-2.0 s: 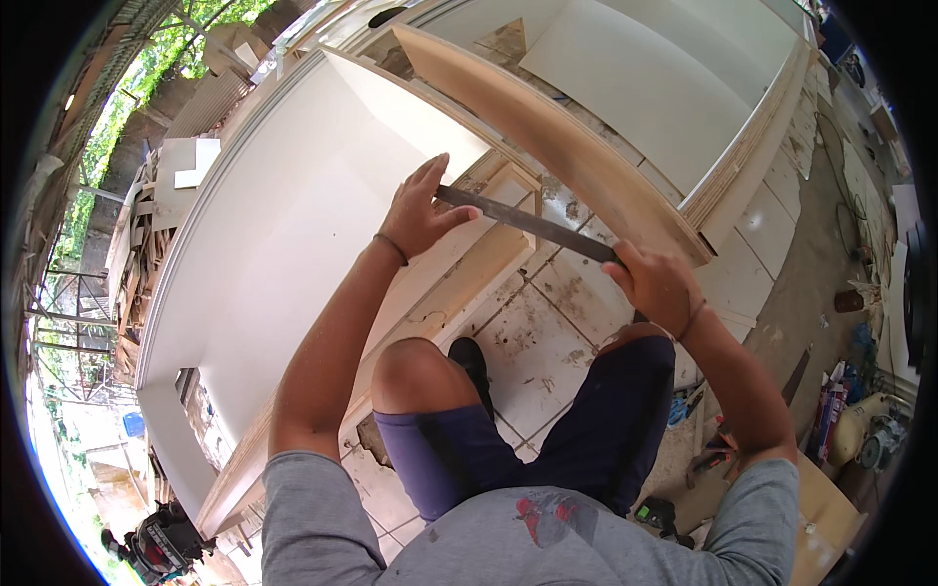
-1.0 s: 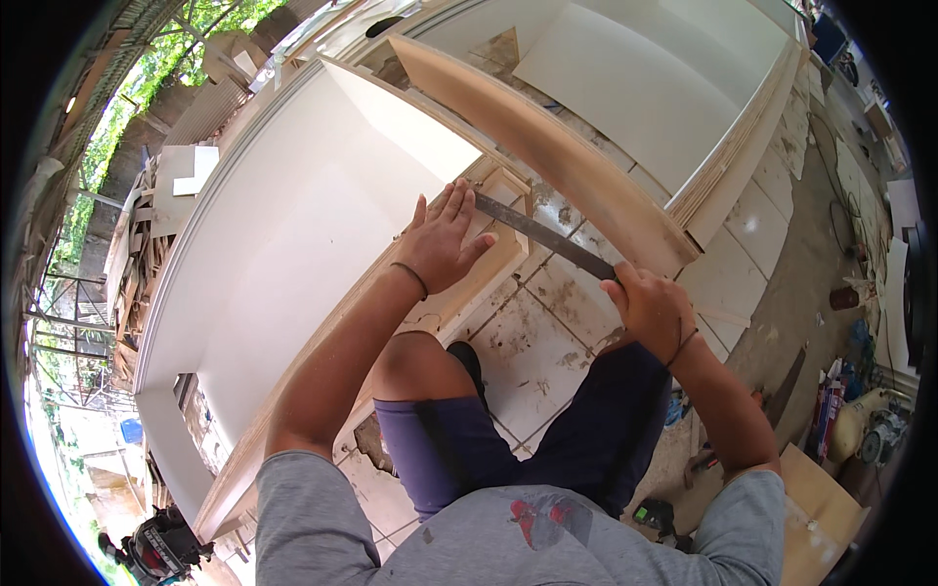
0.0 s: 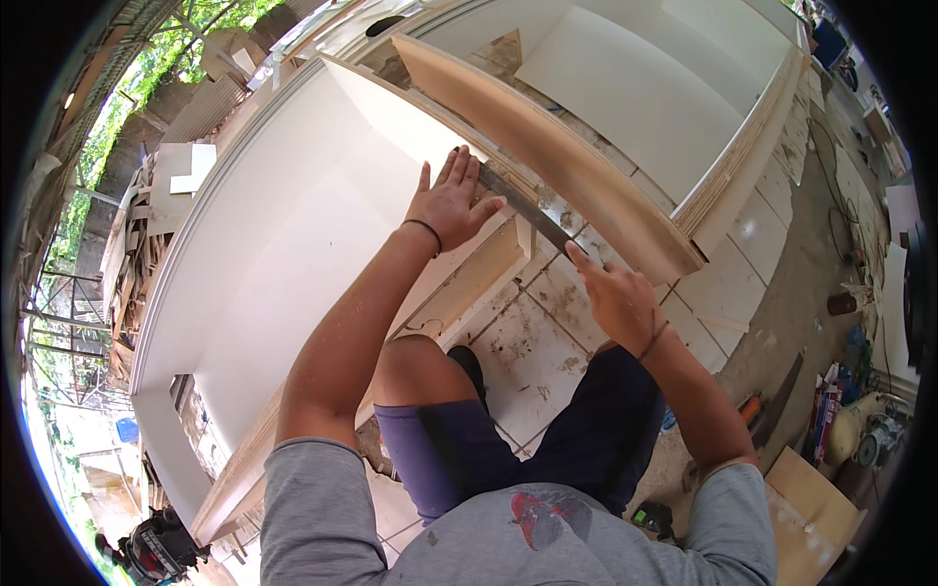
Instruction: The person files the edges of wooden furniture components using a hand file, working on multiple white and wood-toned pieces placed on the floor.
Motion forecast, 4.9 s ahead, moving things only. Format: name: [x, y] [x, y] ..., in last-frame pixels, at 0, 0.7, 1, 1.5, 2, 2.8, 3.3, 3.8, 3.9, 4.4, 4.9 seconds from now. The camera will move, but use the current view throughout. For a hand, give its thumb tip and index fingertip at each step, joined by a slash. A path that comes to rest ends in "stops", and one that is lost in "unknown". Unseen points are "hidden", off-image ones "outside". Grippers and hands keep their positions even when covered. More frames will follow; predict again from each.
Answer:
metal hand file with green handle: [544, 223] [550, 243] [549, 251] [547, 241] [515, 255] [510, 252] [526, 244] [547, 238] [548, 241] [578, 235] [581, 310]
right hand: [592, 288]/[576, 251] [588, 312]/[573, 271] [583, 316]/[572, 275] [575, 303]/[566, 261] [536, 336]/[530, 291] [517, 334]/[519, 289] [524, 327]/[533, 277] [550, 313]/[556, 266] [552, 313]/[557, 268] [580, 324]/[594, 278] [552, 372]/[552, 380]

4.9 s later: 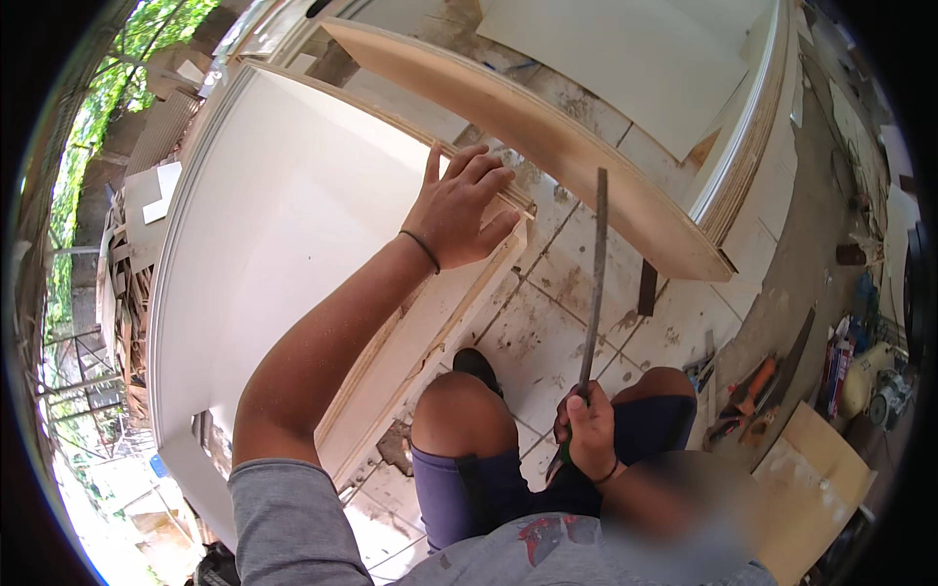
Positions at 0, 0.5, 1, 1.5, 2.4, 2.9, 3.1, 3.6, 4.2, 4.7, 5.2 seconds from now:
metal hand file with green handle: [594, 322] [544, 422] [529, 379] [527, 362] [498, 306] [525, 269] [500, 303] [511, 327] [503, 292] [513, 283] [516, 283]
left hand: [508, 212]/[508, 176] [501, 223]/[500, 191] [506, 265]/[500, 204] [520, 264]/[515, 198] unknown
right hand: [567, 397]/[568, 401] [553, 460]/[524, 451] [500, 440]/[511, 429] [495, 416]/[498, 392] [502, 384]/[512, 345] [522, 354]/[534, 316] [504, 376]/[515, 341] [483, 373]/[474, 374] [480, 328]/[467, 327] [480, 317]/[471, 317] [481, 316]/[472, 316]

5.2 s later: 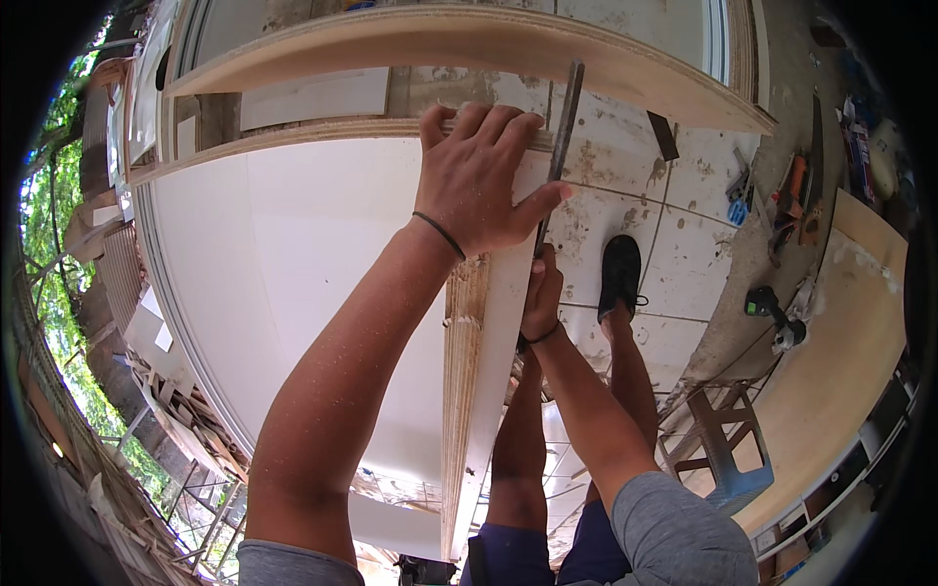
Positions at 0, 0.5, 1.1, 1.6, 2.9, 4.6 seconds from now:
metal hand file with green handle: [548, 202] [548, 201] [544, 198] [576, 228] [542, 289] [542, 255]
left hand: [558, 189]/[530, 120] [564, 186]/[529, 127] [561, 173]/[528, 125] [575, 215]/[534, 121] [567, 203]/[533, 132] [531, 144]/[524, 126]
right hand: [537, 258]/[521, 255] [537, 257]/[525, 255] [536, 250]/[526, 251] [570, 297]/[562, 259] [539, 350]/[543, 306] [540, 284]/[541, 244]

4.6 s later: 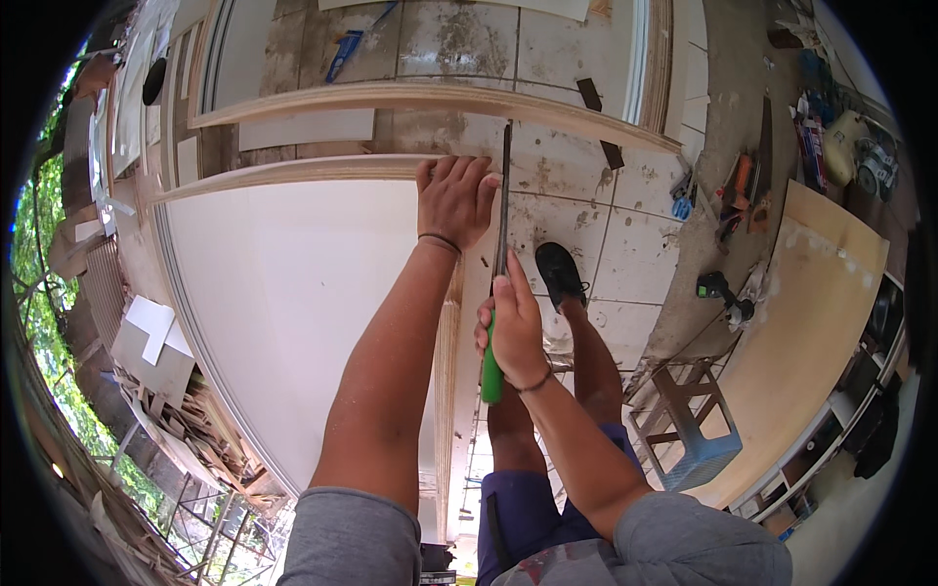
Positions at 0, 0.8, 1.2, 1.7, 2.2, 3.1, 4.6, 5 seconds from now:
metal hand file with green handle: [501, 256] [503, 252] [498, 260] [508, 288] [632, 309] [581, 267] [506, 320] [526, 336]
left hand: [491, 179]/[487, 163] [489, 183]/[485, 170] [490, 182]/[483, 166] [493, 176]/[472, 145] [558, 442]/[534, 432] [416, 316]/[387, 304] [448, 251]/[402, 224] [471, 263]/[431, 229]
right hand: [500, 276]/[501, 249] [501, 267]/[502, 241] [495, 274]/[497, 249] [506, 291]/[502, 274] [641, 348]/[633, 349] [600, 293]/[608, 307] [541, 345]/[549, 342] [552, 359]/[557, 357]

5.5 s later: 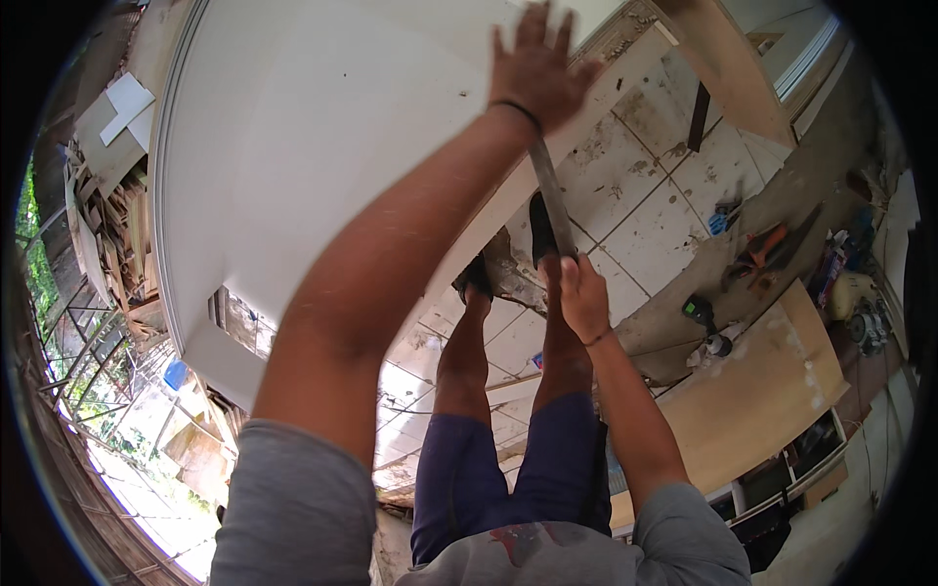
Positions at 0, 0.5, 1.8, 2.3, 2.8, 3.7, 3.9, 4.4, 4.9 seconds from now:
metal hand file with green handle: [555, 205] [517, 214] [500, 289] [494, 298] [472, 320] [407, 306] [454, 343] [428, 350] [415, 356]
left hand: [595, 69]/[566, 17] [573, 95]/[563, 33] [532, 204]/[547, 157] [527, 214]/[538, 164] [512, 240]/[521, 190] [415, 211]/[392, 163] [480, 273]/[481, 231] [437, 279]/[435, 241] [425, 296]/[426, 262]
right hand: [566, 258]/[562, 260] [525, 263]/[526, 267] [502, 328]/[506, 320] [499, 330]/[500, 328] [480, 349]/[483, 344] [430, 335]/[438, 334] [468, 367]/[472, 365] [441, 374]/[445, 366] [430, 378]/[437, 372]

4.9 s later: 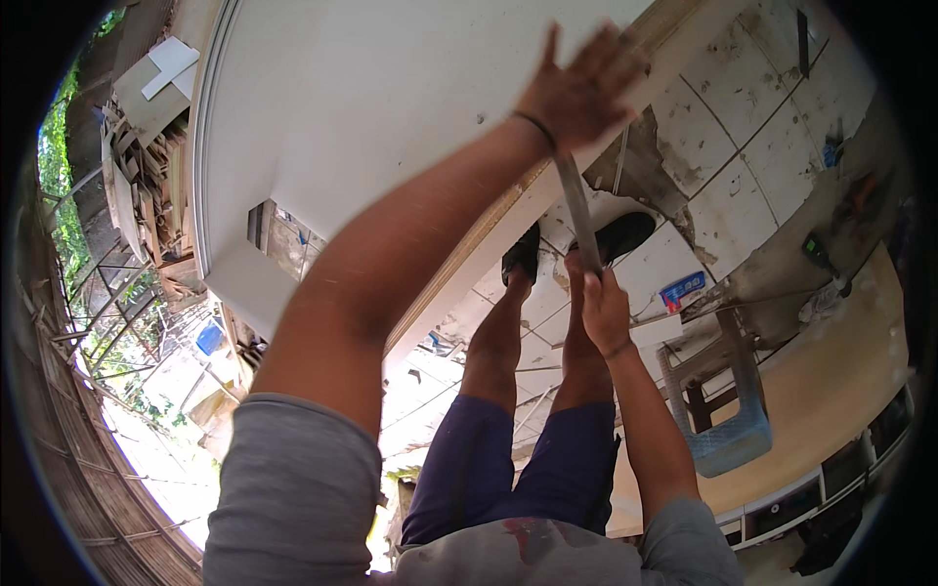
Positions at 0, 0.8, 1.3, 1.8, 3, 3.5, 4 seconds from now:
metal hand file with green handle: [580, 220] [497, 221] [502, 257] [509, 290] [500, 325] [425, 288] [439, 316]
left hand: [626, 103]/[634, 53] [509, 108]/[516, 65] [524, 155]/[535, 114] [523, 197]/[542, 163] [514, 238]/[512, 195] [398, 180]/[375, 142] [456, 231]/[443, 185]
right hand: [584, 271]/[587, 268] [516, 279]/[523, 274] [520, 302]/[528, 300] [522, 323]/[529, 326] [517, 355]/[518, 359] [455, 326]/[466, 328] [465, 345]/[475, 345]

